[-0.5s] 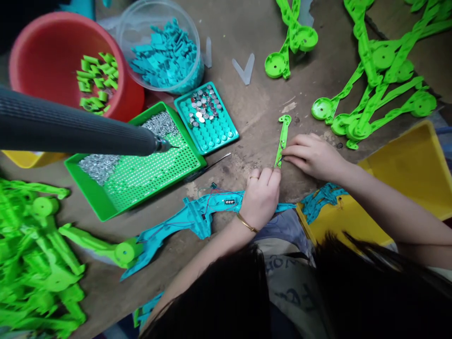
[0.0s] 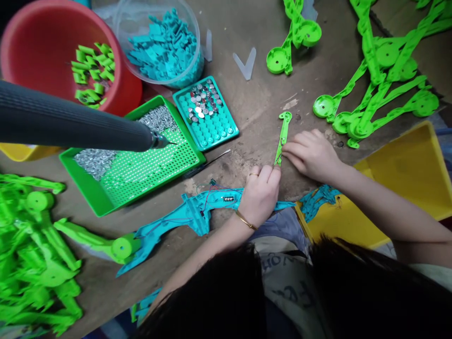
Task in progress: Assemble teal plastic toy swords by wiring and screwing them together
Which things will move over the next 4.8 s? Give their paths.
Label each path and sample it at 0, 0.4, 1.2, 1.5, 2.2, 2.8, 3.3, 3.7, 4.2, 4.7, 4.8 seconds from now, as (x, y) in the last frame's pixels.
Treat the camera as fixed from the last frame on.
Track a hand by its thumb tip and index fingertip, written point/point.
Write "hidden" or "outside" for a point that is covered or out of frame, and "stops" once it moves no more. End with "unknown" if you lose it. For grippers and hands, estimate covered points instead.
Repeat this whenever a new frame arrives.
teal plastic sword body: (197, 212) (198, 212) (195, 213) (195, 213) (193, 213) (193, 212) (191, 213) (190, 213) stops
left hand: (277, 177)/(279, 170) (277, 180)/(278, 168) (266, 188)/(264, 189) (267, 188)/(266, 185) (232, 204)/(235, 199) (238, 200)/(243, 194) (238, 200)/(243, 192) (239, 197)/(242, 198) (242, 199)/(245, 196) (231, 198)/(241, 195) (232, 198)/(241, 195)
right hand: (285, 154)/(283, 151) (291, 157)/(284, 150) (280, 175)/(273, 173) (278, 179)/(276, 174) (271, 177)/(277, 175) (271, 177)/(277, 174) (271, 178)/(276, 175) (271, 178)/(276, 175) (255, 193)/(255, 190) (251, 194)/(252, 191) (245, 198)/(245, 193)

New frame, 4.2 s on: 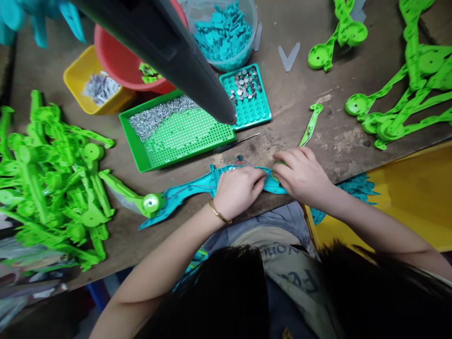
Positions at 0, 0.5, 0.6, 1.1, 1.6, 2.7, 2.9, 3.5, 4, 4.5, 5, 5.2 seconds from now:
green plastic arm base half: (305, 140) (306, 140) (305, 141) (304, 141) (303, 143) (303, 142) (304, 142) (301, 146) stops
clear plastic blade insert: hidden hidden hidden hidden hidden outside outside (320, 141) (286, 153) (318, 129) (313, 144) (311, 143)
left hand: (263, 179)/(264, 177) (254, 174)/(262, 174) (254, 175)/(261, 175) (247, 172)/(259, 176) (253, 178)/(254, 177) (281, 179)/(281, 169) (290, 181)/(289, 170) (295, 191)/(286, 169) stops
right hand: (277, 174)/(277, 171) (273, 174)/(274, 172) (267, 176)/(266, 173) (264, 176)/(264, 174) (266, 178)/(266, 174) outside (371, 89)/(371, 80) (307, 158)/(310, 155) (294, 164)/(292, 165) (312, 144)/(313, 144) (310, 148)/(313, 149) (308, 149)/(311, 149)

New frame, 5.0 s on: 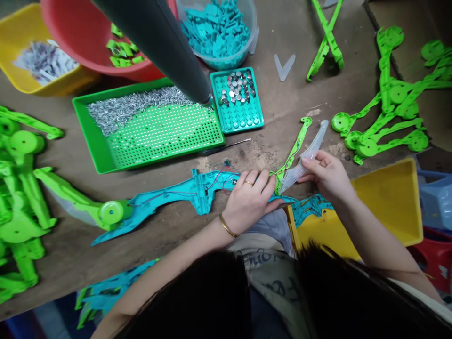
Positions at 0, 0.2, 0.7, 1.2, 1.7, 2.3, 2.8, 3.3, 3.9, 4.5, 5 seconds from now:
teal plastic sword body: (201, 190) (200, 190) (198, 190) (198, 190) (192, 193) (192, 192) (192, 192) (194, 193) (192, 194) (200, 187) (201, 186)
green plastic arm base half: (291, 158) (291, 157) (290, 160) (291, 157) (289, 156) (311, 129) (311, 129) (296, 149) hidden hidden hidden
clear plastic blade insert: (307, 159) (304, 158) (296, 162) (302, 158) (302, 150) stops
green plastic arm cover half: (329, 34) (329, 34) (329, 34) (329, 34) (329, 34) (299, 107) (311, 169) (300, 158) (293, 158) stops
left hand: (283, 201)/(275, 177) (284, 201)/(275, 178) (283, 204)/(279, 179) (278, 204)/(281, 182) (276, 205)/(282, 181) (300, 160)/(299, 156) (285, 193)/(284, 197) (268, 204)/(264, 185) (277, 208)/(271, 185) (277, 204)/(279, 187) (275, 204)/(277, 188)
right hand: (301, 161)/(302, 161) (299, 161)/(300, 160) (288, 163)/(299, 169) (305, 120)/(304, 118) (329, 80)/(341, 56) (315, 169)/(319, 155) (277, 224)/(272, 186) (285, 194)/(273, 167) (279, 198)/(266, 174) (288, 164)/(279, 145) (305, 126)/(306, 120)

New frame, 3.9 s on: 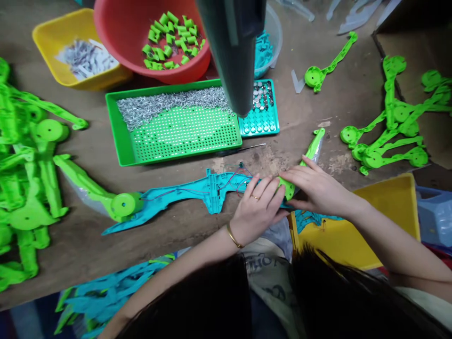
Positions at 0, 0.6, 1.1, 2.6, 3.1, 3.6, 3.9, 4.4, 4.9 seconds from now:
teal plastic sword body: (213, 190) (220, 185) (220, 184) (215, 180) (210, 179) (216, 173) (218, 177) (214, 206) (214, 208)
clear plastic blade insert: (316, 153) (316, 153) (316, 153) (337, 164) (337, 165) (345, 160) (366, 167) (315, 180) (279, 204)
green plastic arm cover half: (307, 163) (307, 160) (305, 161) (335, 155) (335, 155) (334, 151) (339, 156) (305, 172) (293, 170)
thin red wires with small switch: (237, 170) (237, 170) (237, 170) (237, 170) (237, 170) hidden hidden hidden (238, 183)
left hand: (288, 211)/(283, 187) (287, 207)/(291, 191) (285, 207)/(288, 192) (305, 185)/(295, 176) (291, 184)/(282, 175) (289, 186)/(280, 178) (288, 188)/(283, 181) (266, 208)/(272, 201) (217, 218)/(219, 214)
right hand: (289, 201)/(279, 177) (301, 169)/(294, 150) (317, 135)/(317, 130) (307, 174)/(308, 169) (296, 182)/(301, 169) (287, 196)/(289, 175) (375, 108)/(352, 112) (311, 129)/(307, 128) (244, 179)/(241, 180)

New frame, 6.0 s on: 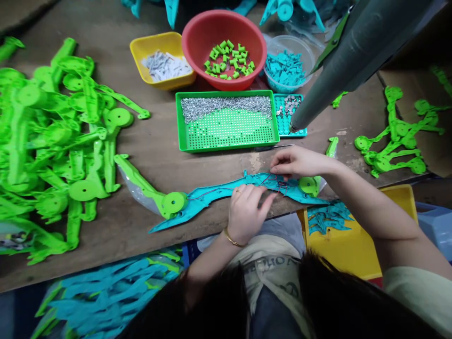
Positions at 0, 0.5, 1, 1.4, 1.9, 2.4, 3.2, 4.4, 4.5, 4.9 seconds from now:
thin red wires with small switch: (270, 175) (275, 178) (276, 176) (266, 175) (254, 172) (255, 173) (250, 182) (252, 178) stops
left hand: (275, 195)/(267, 192) (280, 191)/(279, 196) (279, 184)/(276, 188) (255, 177)/(255, 177) (256, 182)/(258, 175) (256, 182)/(260, 177) (257, 181)/(264, 168) (258, 188)/(259, 183) stops
right hand: (270, 172)/(272, 174) (275, 174)/(277, 174) (275, 173)/(276, 172) (273, 178)/(272, 173) (264, 168)/(257, 170) (263, 163)/(266, 164) (268, 180)/(258, 169) (258, 174)/(255, 173) stops

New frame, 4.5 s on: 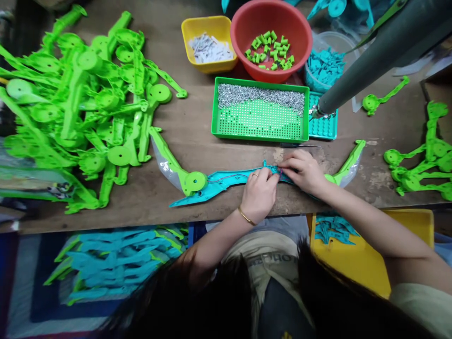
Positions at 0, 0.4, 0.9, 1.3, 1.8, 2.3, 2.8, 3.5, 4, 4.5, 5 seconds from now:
left hand: (276, 181)/(277, 180) (276, 181)/(278, 178) (277, 180)/(278, 178) (279, 176)/(276, 178) (281, 175)/(283, 172) (281, 175)/(282, 172) (279, 176)/(283, 174) (277, 178)/(283, 173) (275, 183)/(276, 175) (267, 187)/(269, 180) (245, 186)/(250, 180)
right hand: (280, 168)/(277, 168) (281, 170)/(275, 170) (276, 171)/(277, 171) (290, 170)/(284, 167) (289, 172)/(287, 173) (288, 174)/(287, 173) (287, 172)/(287, 174) (308, 166)/(302, 165) (305, 181)/(299, 176) (302, 180)/(301, 180) (269, 184)/(269, 181)

